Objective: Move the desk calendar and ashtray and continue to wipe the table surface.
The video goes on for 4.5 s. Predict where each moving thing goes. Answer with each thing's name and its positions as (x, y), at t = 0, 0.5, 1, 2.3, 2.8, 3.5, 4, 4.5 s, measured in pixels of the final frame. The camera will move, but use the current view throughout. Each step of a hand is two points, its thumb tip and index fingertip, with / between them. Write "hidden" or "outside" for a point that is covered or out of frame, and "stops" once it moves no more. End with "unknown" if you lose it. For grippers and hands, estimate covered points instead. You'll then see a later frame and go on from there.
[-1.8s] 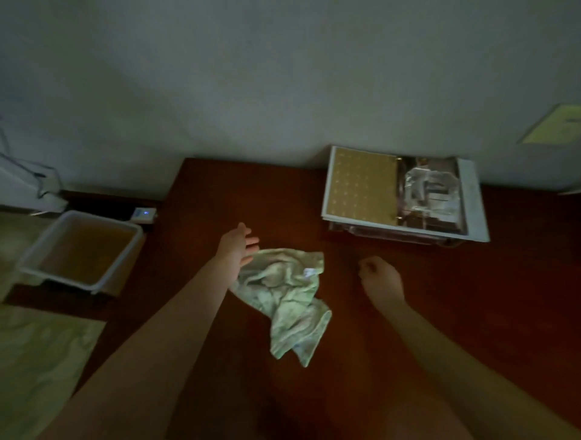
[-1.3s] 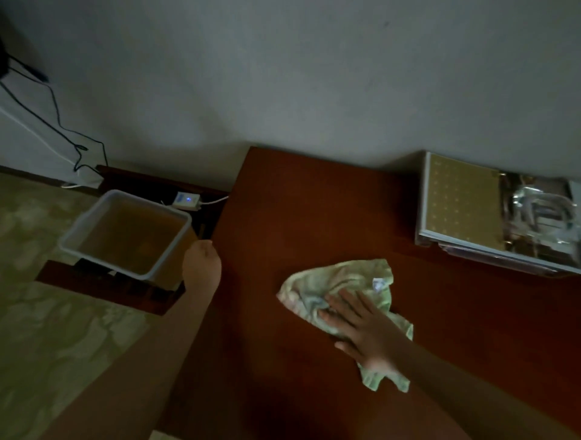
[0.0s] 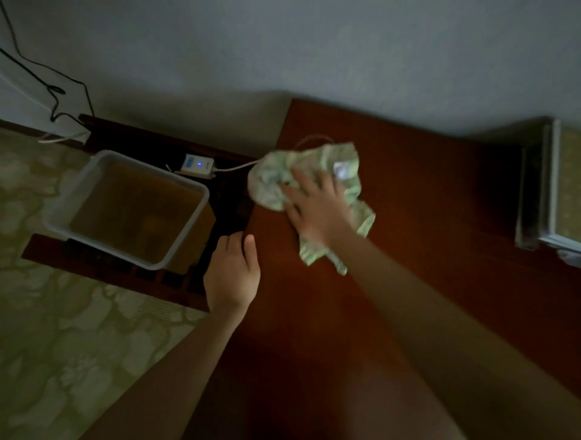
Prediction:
green patterned cleaning cloth: (315, 192) (330, 206) (366, 207) (460, 294) (469, 172) (443, 172) (342, 153) (435, 278)
left hand: (248, 233)/(243, 237) (248, 233)/(239, 234) (245, 234)/(229, 227) (366, 243)/(347, 219) (369, 241)/(347, 217) (246, 215)/(244, 215) (241, 216)/(244, 214) (265, 236)/(237, 227)
right hand: (287, 204)/(281, 185) (304, 206)/(303, 183) (339, 213)/(343, 186) (424, 296)/(424, 272) (448, 164)/(457, 147) (416, 150)/(430, 139) (328, 143)/(332, 123) (406, 273)/(404, 245)

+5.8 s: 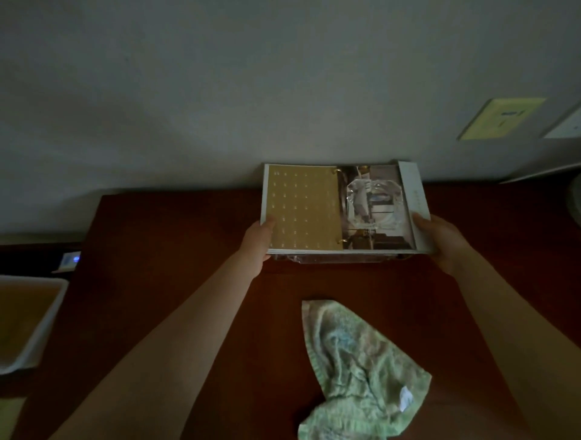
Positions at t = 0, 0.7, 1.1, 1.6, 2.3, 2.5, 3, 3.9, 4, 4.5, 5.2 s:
desk calendar with bedroom photo: (343, 208) (190, 220) (149, 219) (156, 216) (143, 218) (143, 218) (143, 218) (143, 218) (150, 217) (153, 213) (239, 179)
square glass ashtray: (374, 204) (204, 214) (151, 213) (159, 208) (179, 212) (259, 203) (347, 212) (366, 212) stops
clear plastic tray with pink cloths: (340, 258) (191, 268) (146, 266) (150, 264) (138, 225) stops
left hand: (272, 218)/(272, 221) (105, 233)/(111, 241) (53, 233)/(70, 236) (71, 228)/(80, 231) (161, 203)/(171, 206) (239, 196)/(245, 200) (329, 211)/(326, 204) (111, 224)/(104, 222) (79, 236)/(59, 240) (58, 221)/(63, 226) (202, 249)/(209, 256)
right hand: (408, 215)/(408, 214) (245, 229)/(250, 226) (199, 230)/(210, 227) (213, 226)/(229, 219) (205, 210)/(210, 195) (281, 213)/(288, 194) (365, 208)/(361, 202) (227, 230)/(245, 221) (211, 233)/(237, 221) (205, 228)/(234, 215) (319, 138)/(339, 70)

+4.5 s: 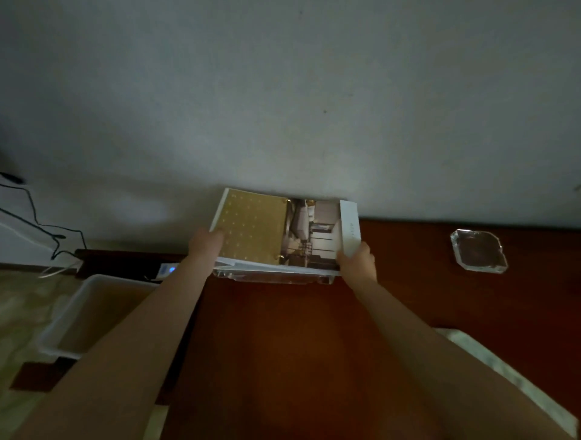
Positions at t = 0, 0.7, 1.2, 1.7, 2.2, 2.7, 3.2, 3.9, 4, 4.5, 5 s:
green patterned cleaning cloth: (508, 374) (508, 374) (508, 374) (508, 374) (508, 374) (508, 374) outside outside outside outside outside
desk calendar with bedroom photo: (286, 233) (413, 210) (431, 206) (412, 211) (403, 203) stops
left hand: (218, 233)/(214, 237) (361, 269)/(357, 276) (420, 288)/(416, 274) (359, 214)/(368, 215) (349, 202)/(359, 203) (323, 292)/(332, 289) (323, 367)/(302, 343) (227, 403)/(200, 381) (195, 422)/(169, 398) outside outside/(215, 406)
right hand: (340, 251)/(360, 242) (521, 183)/(549, 133) (500, 168)/(481, 140) (515, 182)/(484, 192) (465, 193)/(448, 198) (483, 336)/(483, 323) (464, 428)/(449, 395) (446, 386)/(465, 359) (382, 388)/(402, 358) outside outside

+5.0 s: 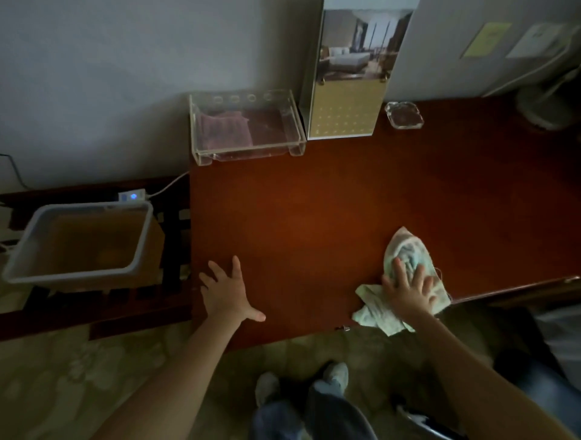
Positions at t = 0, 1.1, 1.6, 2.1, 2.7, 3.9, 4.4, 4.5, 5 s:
green patterned cleaning cloth: (403, 287) (396, 261) (346, 301) (426, 287) (415, 299) (288, 338) (277, 344) (274, 345) (264, 350)
left hand: (265, 316)/(233, 254) (267, 315)/(234, 256) (265, 315)/(233, 250) (266, 304)/(234, 277) (259, 314)/(256, 299) (238, 324)/(241, 308) (226, 328)/(229, 309) (224, 328)/(229, 309) (219, 322)/(225, 307)
right hand: (380, 277)/(395, 257) (372, 251)/(388, 235) (315, 302)/(326, 275) (409, 280)/(411, 260) (429, 291)/(425, 274) (272, 328)/(260, 324) unknown

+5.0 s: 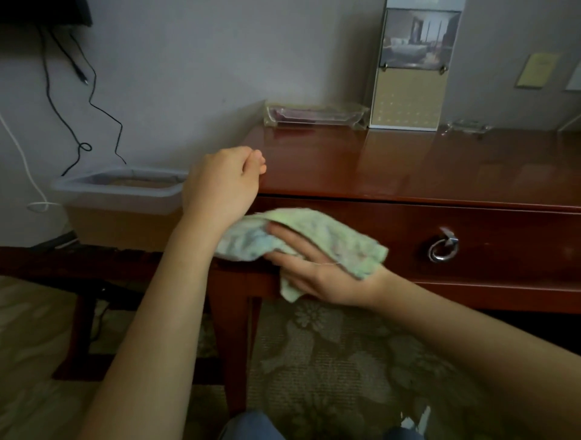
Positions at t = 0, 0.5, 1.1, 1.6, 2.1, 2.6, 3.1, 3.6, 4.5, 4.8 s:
green patterned cleaning cloth: (304, 243) (295, 237) (526, 202) (544, 256) (477, 260) outside outside (523, 218) outside outside
left hand: (253, 147)/(264, 160) (257, 153)/(261, 158) (407, 158)/(389, 182) (522, 175)/(491, 188) (544, 181)/(525, 176) (534, 176)/(523, 179) (530, 188)/(518, 184) (511, 177)/(507, 186) (555, 237)/(542, 175) (570, 228)/(543, 173)
right hand: (294, 269)/(272, 245) (263, 241)/(249, 223) (544, 159)/(538, 148) (530, 252)/(537, 250) (438, 256)/(447, 226) outside outside (509, 198)/(514, 199) outside outside

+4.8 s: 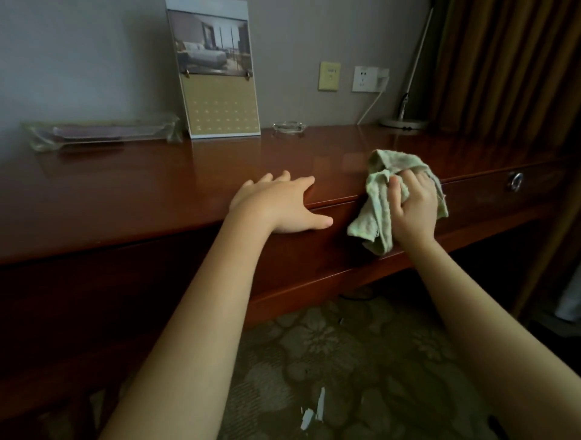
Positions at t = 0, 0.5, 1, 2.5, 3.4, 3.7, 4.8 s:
green patterned cleaning cloth: (397, 198) (381, 182) (371, 170) (369, 189) (468, 172) (494, 159) (544, 157)
left hand: (334, 219)/(314, 171) (344, 204)/(317, 173) (364, 211)/(331, 170) (334, 233)/(316, 193) (435, 190)/(372, 164) (465, 174)/(426, 154) (468, 177)/(429, 151)
right hand: (396, 174)/(392, 190) (350, 161)/(355, 164) (345, 151)/(353, 160) (341, 179)/(345, 185) (451, 165)/(448, 173) (484, 155)/(475, 157) (529, 150)/(529, 154)

